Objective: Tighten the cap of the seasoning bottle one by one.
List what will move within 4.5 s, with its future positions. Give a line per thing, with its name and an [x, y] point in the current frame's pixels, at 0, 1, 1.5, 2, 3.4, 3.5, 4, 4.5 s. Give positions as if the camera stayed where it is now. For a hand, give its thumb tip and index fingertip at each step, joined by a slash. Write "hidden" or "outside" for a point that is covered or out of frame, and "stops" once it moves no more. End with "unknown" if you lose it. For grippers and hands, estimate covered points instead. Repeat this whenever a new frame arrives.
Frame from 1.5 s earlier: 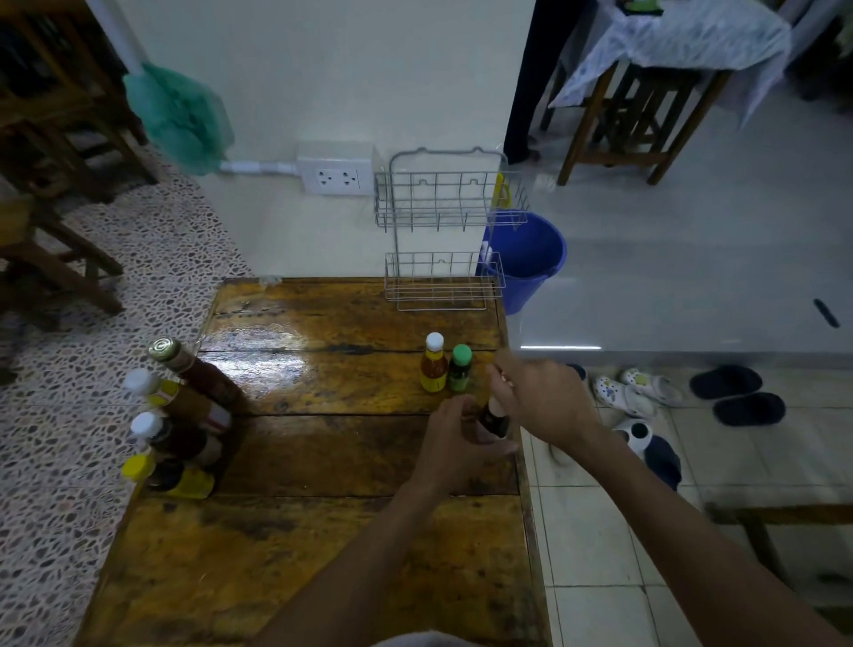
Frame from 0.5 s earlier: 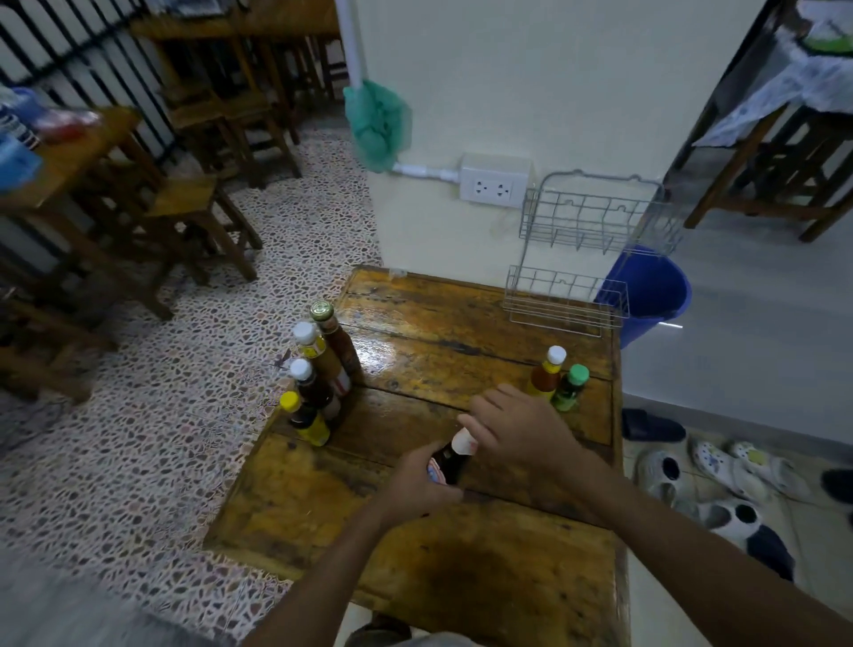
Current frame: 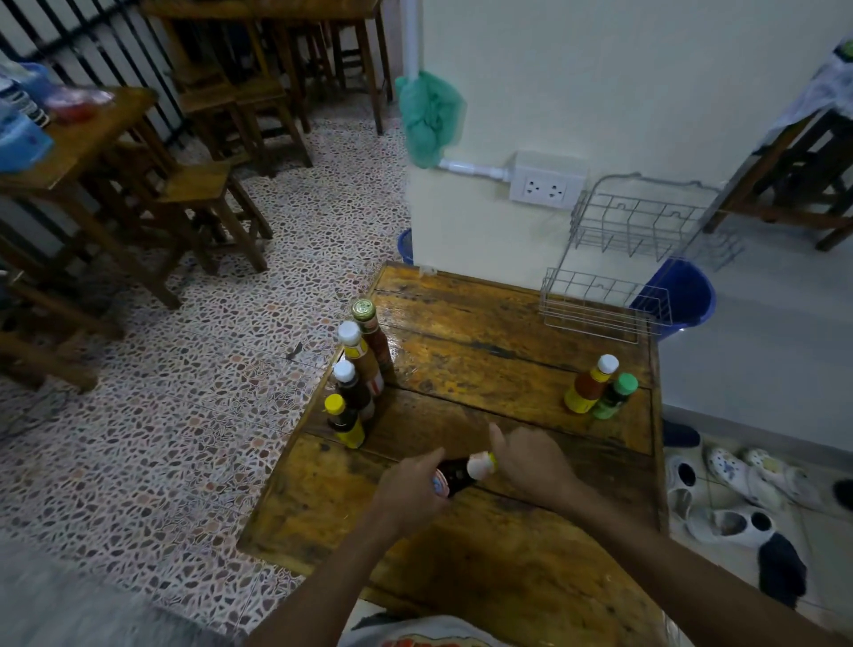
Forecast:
small dark sauce bottle with red-and-white cap: [460, 474] [343, 457] [336, 450] stops
small chili sauce bottle with white cap and yellow label: [590, 384] [590, 384] [590, 384] [590, 384] [590, 384] [590, 384] [588, 381] [598, 410]
left hand: [453, 497]/[445, 451] [358, 470]/[354, 450] [349, 461]/[350, 457] [346, 457]/[344, 456] [495, 470]/[476, 458] [547, 442]/[526, 431] [600, 394]/[598, 383] [616, 426]/[615, 395]
right hand: [493, 443]/[493, 425] [332, 455]/[350, 444] [323, 449]/[340, 436] [325, 439]/[334, 436] [533, 435]/[533, 427] [586, 420]/[587, 413] [600, 388]/[598, 362] [608, 363]/[617, 374]

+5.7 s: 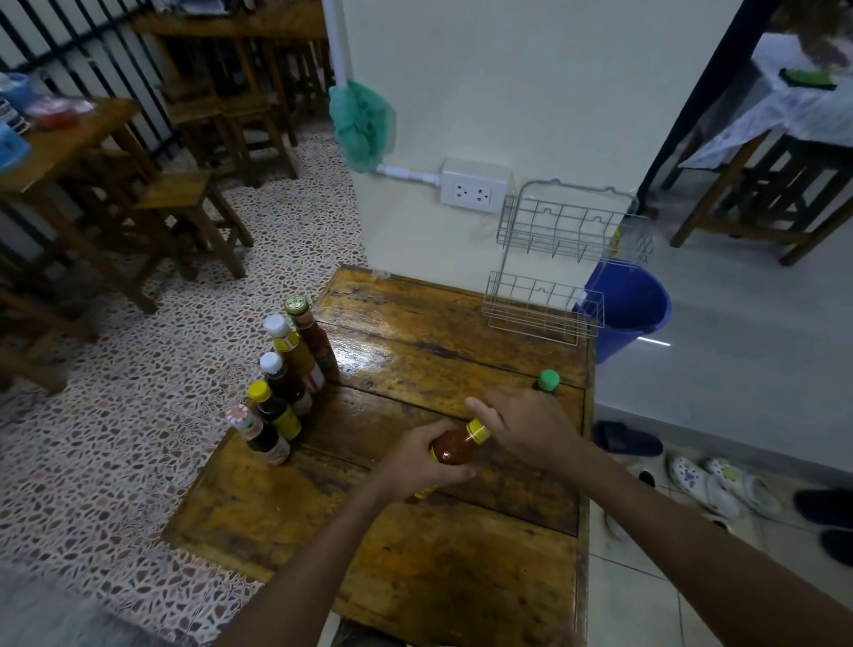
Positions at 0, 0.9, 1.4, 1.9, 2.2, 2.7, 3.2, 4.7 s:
small chili sauce bottle with white cap and yellow label: [454, 447] [362, 440] [320, 410] [316, 403] stops
small dark bottle with green cap: [546, 383] [546, 383] [546, 383] [546, 383] [546, 383] [533, 397] [511, 414] [338, 473]
left hand: [477, 472]/[467, 444] [377, 463]/[365, 435] [335, 416]/[318, 401] [332, 419]/[327, 422] [344, 433]/[321, 436] [491, 438]/[473, 414] [528, 433]/[518, 415] [345, 494]/[356, 460]
right hand: [472, 397]/[494, 420] [342, 423]/[362, 415] [307, 401]/[302, 383] [306, 390]/[297, 370] [340, 395]/[332, 360] [528, 378]/[537, 364] [507, 396]/[519, 394] [325, 443]/[344, 453]

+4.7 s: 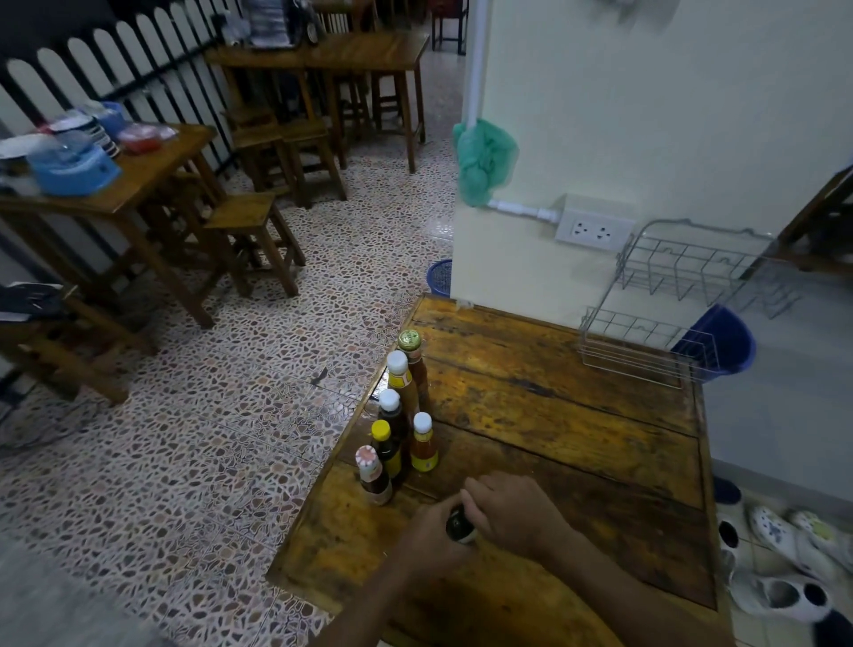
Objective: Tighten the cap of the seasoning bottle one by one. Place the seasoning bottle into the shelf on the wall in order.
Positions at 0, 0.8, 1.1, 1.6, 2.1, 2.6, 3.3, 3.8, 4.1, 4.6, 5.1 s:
small dark bottle with green cap: [461, 523] [458, 513] [460, 514] [443, 493] [420, 493] stops
tall red sauce bottle with gold lid: [416, 364] [416, 364] [416, 364] [416, 364] [416, 364] [416, 364] [416, 364] [413, 350] [417, 344] [523, 227] [690, 192]
left hand: [478, 550]/[484, 512] [471, 527]/[469, 497] [465, 524]/[457, 486] [441, 507]/[439, 482] [419, 508]/[422, 488] [417, 512]/[419, 497] [338, 503]/[341, 509] [385, 370]/[396, 357] [397, 363]/[412, 347] [534, 253]/[528, 219] [695, 218]/[693, 184]
right hand: [461, 494]/[476, 504] [469, 470]/[478, 492] [476, 485]/[484, 504] [424, 484]/[445, 479] [418, 497]/[423, 471] [419, 496]/[422, 472] [467, 417]/[469, 390] [412, 357]/[406, 322] [409, 332]/[413, 309] [551, 215]/[568, 185] [682, 224]/[705, 197]

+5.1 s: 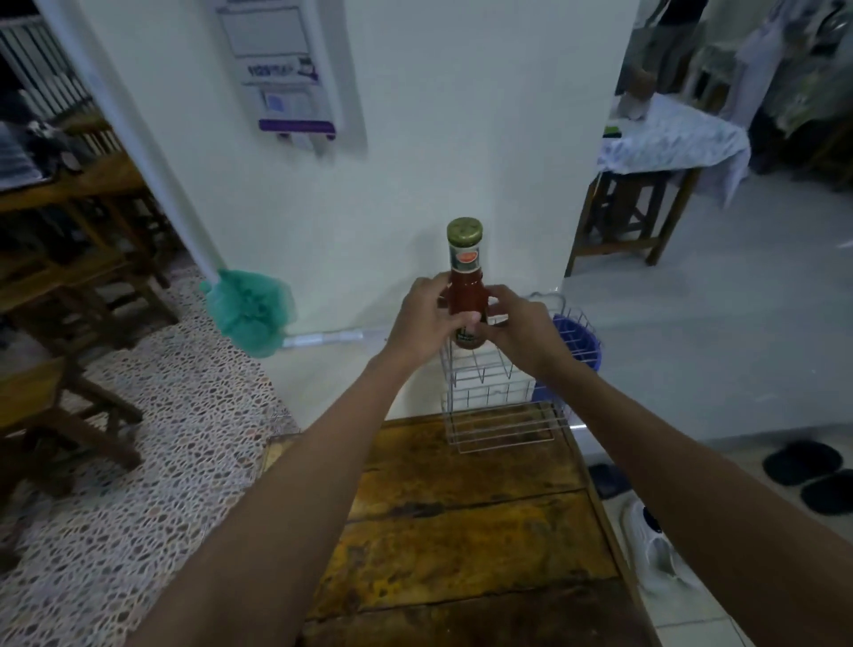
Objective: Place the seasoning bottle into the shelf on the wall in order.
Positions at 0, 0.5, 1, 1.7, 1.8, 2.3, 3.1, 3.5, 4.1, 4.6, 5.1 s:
tall red sauce bottle with gold lid: [467, 288] [463, 307] [453, 311] [455, 309] [454, 308] [454, 310] [455, 324] stops
tall yellow-brown sauce bottle with white cap: [235, 637] [235, 637] [235, 637] [235, 637] [235, 637] [235, 637] [235, 637] [235, 637] [246, 611] [363, 467] [537, 328]
left hand: [478, 320]/[465, 283] [471, 329]/[452, 299] [467, 325]/[442, 298] [462, 303]/[446, 289] [461, 303]/[446, 287] [463, 306]/[442, 284] [435, 344]/[411, 315] [264, 521]/[246, 501] [238, 588]/[243, 567] [366, 389]/[358, 392] [569, 263]/[549, 231]
right hand: [470, 328]/[480, 292] [462, 343]/[472, 311] [455, 348]/[466, 311] [458, 340]/[465, 309] [458, 339]/[465, 309] [459, 344]/[466, 303] [476, 344]/[488, 311] [328, 527]/[325, 479] [272, 616]/[266, 575] [353, 507]/[377, 464] [533, 361]/[530, 317]

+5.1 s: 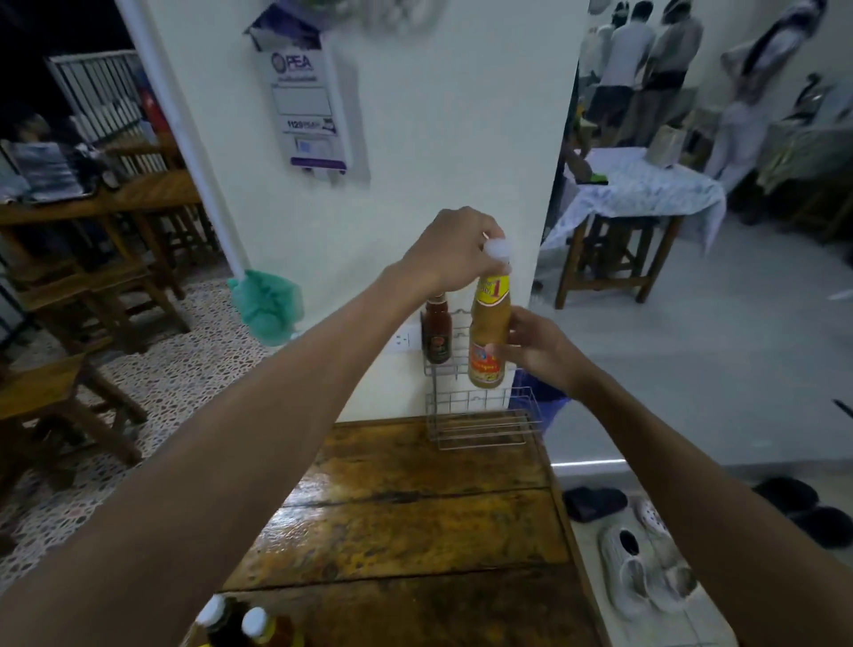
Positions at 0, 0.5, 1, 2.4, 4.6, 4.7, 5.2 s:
small dark sauce bottle with red-and-white cap: hidden hidden hidden hidden [348, 511] [395, 454] [441, 403]
small chili sauce bottle with white cap and yellow label: [271, 630] hidden hidden hidden [442, 469] [465, 444] [477, 402]
tall yellow-brown sauce bottle with white cap: [489, 320] [478, 300] [470, 307] stops
left hand: [508, 269]/[497, 247] [494, 259]/[473, 248] [486, 266]/[464, 257] [471, 294]/[461, 248] [392, 508]/[375, 497] [413, 478]/[404, 461] [453, 415]/[440, 399]
right hand: [487, 347]/[489, 315] [466, 332]/[480, 306] [462, 336]/[475, 308] [464, 336]/[479, 312] [436, 481]/[453, 453] [449, 463]/[466, 440] [471, 415]/[472, 392]

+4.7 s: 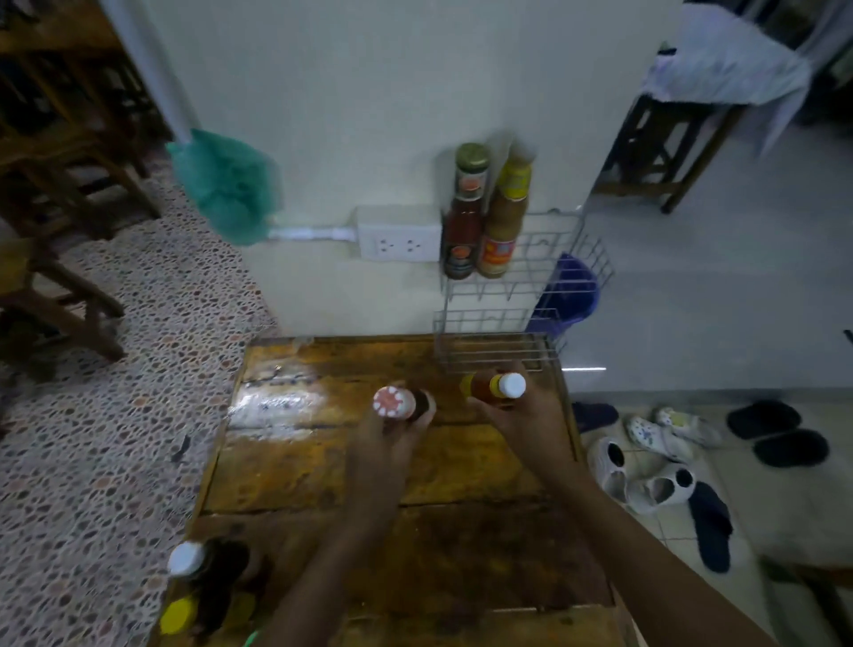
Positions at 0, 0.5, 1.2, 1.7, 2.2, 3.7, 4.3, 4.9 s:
small dark sauce bottle with red-and-white cap: [405, 403] [451, 333] [446, 315] [446, 316] [445, 318] [448, 316] [446, 323] [446, 323]
small chili sauce bottle with white cap and yellow label: [490, 387] [498, 331] [476, 318] stops
left hand: [426, 428]/[414, 406] [468, 342]/[452, 322] [456, 321]/[446, 308] [458, 323]/[438, 308] [451, 325]/[438, 308] [455, 325]/[439, 305] [425, 377]/[401, 348] [158, 637]/[100, 589]
right hand: [468, 407]/[490, 380] [490, 344]/[493, 317] [461, 322]/[480, 300] [467, 329]/[478, 300] [467, 329]/[477, 300] [468, 332]/[479, 304] [462, 382]/[470, 349] outside/[285, 570]

